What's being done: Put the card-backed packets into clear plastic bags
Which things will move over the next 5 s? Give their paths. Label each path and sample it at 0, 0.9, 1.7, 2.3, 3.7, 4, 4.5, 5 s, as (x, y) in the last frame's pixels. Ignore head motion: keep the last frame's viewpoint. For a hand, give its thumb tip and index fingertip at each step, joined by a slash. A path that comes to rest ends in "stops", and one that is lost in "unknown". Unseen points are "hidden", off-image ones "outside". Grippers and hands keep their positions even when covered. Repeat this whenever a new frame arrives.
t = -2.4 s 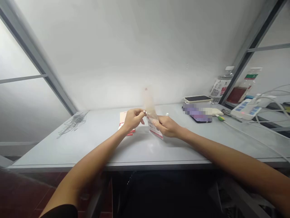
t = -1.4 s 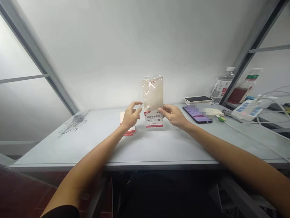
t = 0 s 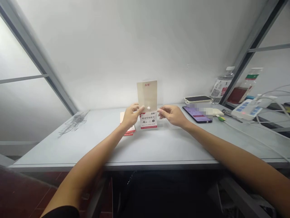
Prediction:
beige card packet with red and white label: (148, 105) (128, 118) (125, 119) (124, 119) (125, 118) (126, 115) (143, 114) (142, 110)
clear plastic bag with snap: (150, 105) (173, 115) (177, 116) (176, 116) hidden (175, 114) (168, 108) (160, 106)
left hand: (144, 107)/(146, 111) (126, 115)/(122, 117) (133, 111)/(125, 117) (136, 114)/(126, 120) (127, 122)/(120, 120) (127, 115)/(123, 116) (141, 105)/(138, 114) (139, 103)/(138, 111)
right hand: (158, 111)/(159, 115) (173, 108)/(173, 110) (168, 110)/(173, 116) (164, 111)/(171, 117) unknown

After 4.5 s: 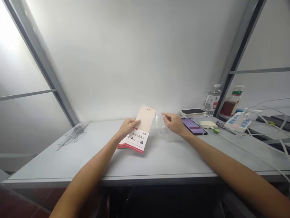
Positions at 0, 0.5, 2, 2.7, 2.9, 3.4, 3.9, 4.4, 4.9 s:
beige card packet with red and white label: (142, 128) (141, 125) (140, 123) (141, 122) stops
clear plastic bag with snap: (163, 123) (156, 122) (156, 120) (155, 125) stops
left hand: (140, 121)/(138, 128) (138, 119)/(138, 125) (137, 118)/(137, 119) (138, 119)/(138, 119) (138, 119)/(138, 119) (138, 119)/(138, 119) (138, 118)/(137, 119) (137, 118)/(137, 117) (138, 119)/(139, 119)
right hand: (164, 117)/(161, 115) (162, 117)/(158, 116) (161, 116)/(155, 113) (158, 117)/(152, 116) (158, 117)/(152, 118) (158, 117)/(152, 119) (153, 124)/(149, 123) (153, 124)/(148, 127) (149, 129)/(146, 134)

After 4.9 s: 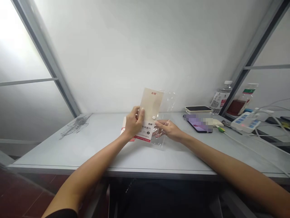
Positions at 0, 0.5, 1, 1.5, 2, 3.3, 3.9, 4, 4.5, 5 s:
beige card packet with red and white label: (149, 114) (157, 114) (161, 118) (161, 123) (160, 122) (159, 123) (154, 128) (155, 133) stops
clear plastic bag with snap: (163, 119) (164, 116) (163, 118) (162, 123) (160, 122) (160, 123) (155, 128) (155, 133) stops
left hand: (144, 111)/(144, 111) (148, 112)/(150, 120) (154, 121)/(151, 126) (155, 124)/(152, 128) (154, 123)/(148, 126) (153, 121)/(152, 128) (148, 120)/(141, 124) (145, 120)/(136, 123) (134, 131)/(125, 129) (131, 124)/(125, 123)
right hand: (155, 123)/(152, 128) (160, 120)/(159, 125) (161, 120)/(158, 124) (161, 118)/(158, 124) (159, 120)/(156, 124) (159, 121)/(157, 125) (159, 122)/(160, 123) (161, 123)/(163, 124) (171, 125)/(181, 128) unknown

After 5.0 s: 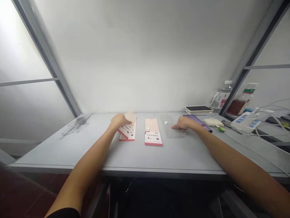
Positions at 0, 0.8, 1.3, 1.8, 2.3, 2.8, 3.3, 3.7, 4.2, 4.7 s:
beige card packet with red and white label: (127, 125) (152, 123) (149, 119) (148, 120) (148, 120) (148, 115) (148, 114) (148, 114) (155, 117) (163, 119)
clear plastic bag with snap: (171, 122) (166, 114) (167, 114) (167, 115) (168, 111) (163, 115) (161, 118) (161, 115) (159, 118) (162, 119)
left hand: (131, 124)/(125, 122) (149, 118)/(141, 124) (145, 113)/(145, 118) (145, 114)/(145, 117) (147, 114)/(146, 117) (143, 112)/(142, 115) (142, 111)/(142, 115) (143, 111)/(143, 115) (151, 117)/(152, 122) (157, 125)/(149, 127)

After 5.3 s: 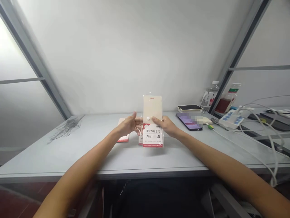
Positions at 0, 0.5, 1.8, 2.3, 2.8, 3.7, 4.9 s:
beige card packet with red and white label: (153, 121) (149, 125) (151, 136) stops
clear plastic bag with snap: (152, 121) (149, 125) (152, 136) stops
beige card packet with red and white label: (122, 129) (122, 129) (121, 130) (125, 128) (144, 123) (143, 121) (139, 118)
clear plastic bag with snap: hidden hidden (165, 126) (164, 125) (158, 119) (156, 117) (154, 113)
left hand: (137, 112)/(145, 126) (146, 122)/(145, 128) (131, 130)/(122, 129) (128, 121)/(123, 122) (143, 118)/(142, 121) (141, 115)/(140, 121) (137, 112)/(136, 117)
right hand: (152, 119)/(150, 126) (150, 124)/(149, 132) (161, 128)/(170, 126) (163, 119)/(167, 120) (158, 116)/(162, 119) (158, 116)/(161, 119) (157, 118)/(149, 117)

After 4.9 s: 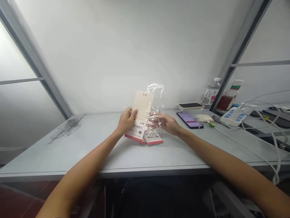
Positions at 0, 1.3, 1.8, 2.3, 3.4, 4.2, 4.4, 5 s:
beige card packet with red and white label: (140, 116) (143, 117) (147, 114) (150, 111) (151, 111) (145, 108) (143, 106) (143, 105)
clear plastic bag with snap: (155, 111) (153, 117) (155, 114) (157, 111) (160, 109) (163, 106) stops
left hand: (138, 110)/(137, 115) (138, 111)/(140, 112) (144, 115)/(141, 110) (146, 120)/(143, 105) (145, 120)/(142, 109) (142, 116)/(144, 115) (140, 114)/(142, 114) (140, 114)/(141, 113)
right hand: (157, 116)/(150, 115) (148, 121)/(144, 130) (151, 115)/(149, 125) (154, 114)/(151, 124) (156, 114)/(153, 123) (158, 113)/(151, 119) (161, 112)/(152, 117) (161, 112)/(152, 117)

